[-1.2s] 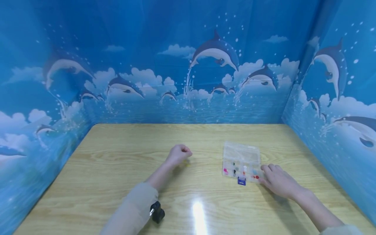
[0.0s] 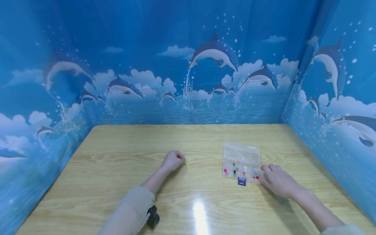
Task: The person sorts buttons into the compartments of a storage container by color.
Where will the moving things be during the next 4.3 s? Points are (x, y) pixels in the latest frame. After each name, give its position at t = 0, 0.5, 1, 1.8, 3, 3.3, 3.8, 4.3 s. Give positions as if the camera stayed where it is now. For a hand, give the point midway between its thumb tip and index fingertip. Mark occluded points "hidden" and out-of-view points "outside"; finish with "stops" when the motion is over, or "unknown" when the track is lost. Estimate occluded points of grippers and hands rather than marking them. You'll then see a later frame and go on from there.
small yellow button: (184, 161) (185, 161) (185, 161) (186, 161) (192, 157) (203, 155) (216, 155) (224, 159)
left hand: (184, 162) (184, 163) (184, 163) (186, 163) (192, 158) (203, 156) (215, 156) (224, 159)

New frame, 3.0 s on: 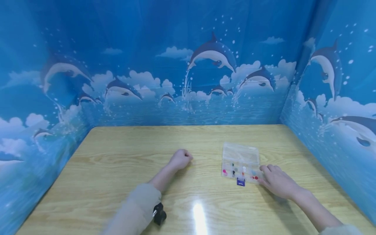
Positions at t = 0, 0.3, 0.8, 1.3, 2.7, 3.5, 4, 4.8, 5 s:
small yellow button: (192, 158) (202, 156) (215, 156) (223, 160) (227, 165) stops
small yellow button: (187, 167) (187, 167) (187, 167) (187, 167) (187, 167) (187, 167) (186, 167) (190, 164) (195, 162)
left hand: (191, 159) (202, 157) (214, 157) (223, 159) (191, 158) (185, 166) (186, 168) (188, 165) (194, 163)

